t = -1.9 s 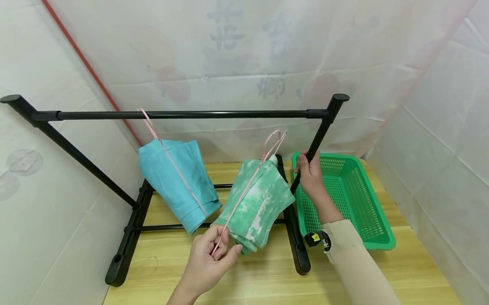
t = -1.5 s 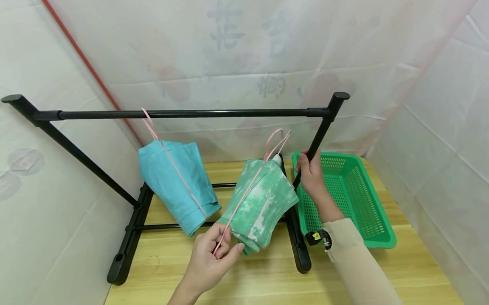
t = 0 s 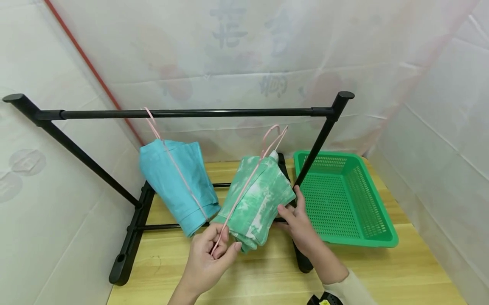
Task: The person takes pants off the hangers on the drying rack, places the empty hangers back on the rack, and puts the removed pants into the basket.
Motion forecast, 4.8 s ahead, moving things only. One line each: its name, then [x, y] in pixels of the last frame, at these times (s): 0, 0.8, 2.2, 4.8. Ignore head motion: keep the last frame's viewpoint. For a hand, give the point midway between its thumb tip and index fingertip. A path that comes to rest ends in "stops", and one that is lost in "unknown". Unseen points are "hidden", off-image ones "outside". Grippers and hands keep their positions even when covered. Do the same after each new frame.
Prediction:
green and white tie-dye pants: [254, 200] [254, 200] [270, 204] [278, 199]
left hand: [236, 248] [235, 248] [236, 244] [228, 233]
right hand: [292, 197] [276, 203] [279, 200] [301, 205]

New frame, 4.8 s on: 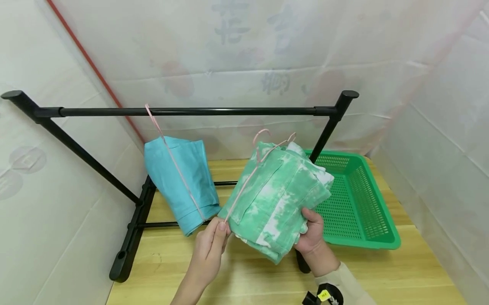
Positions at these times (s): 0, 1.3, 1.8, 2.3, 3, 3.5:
green and white tie-dye pants: [278, 200] [279, 204] [276, 200] [269, 191] [260, 194] [263, 195]
pink wire hanger: [251, 176] [246, 168] [236, 170] [225, 163] stops
left hand: [228, 233] [223, 227] [218, 220] [212, 218] [214, 221] [215, 220]
right hand: [302, 207] [307, 231] unknown

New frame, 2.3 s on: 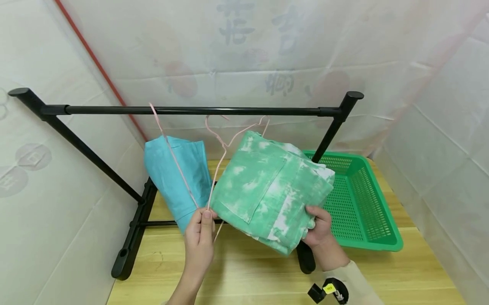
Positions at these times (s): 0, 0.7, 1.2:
right hand: [307, 206] [295, 203] [300, 202]

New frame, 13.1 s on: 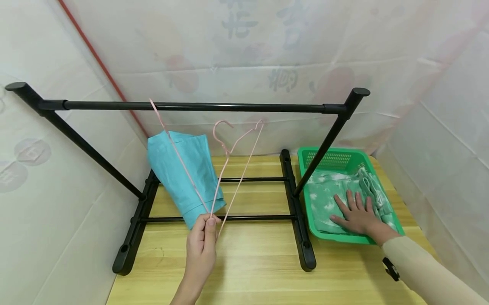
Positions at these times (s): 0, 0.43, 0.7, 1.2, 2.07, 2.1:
right hand: [340, 208] [339, 208] [335, 203] [324, 194] [323, 156] [324, 152]

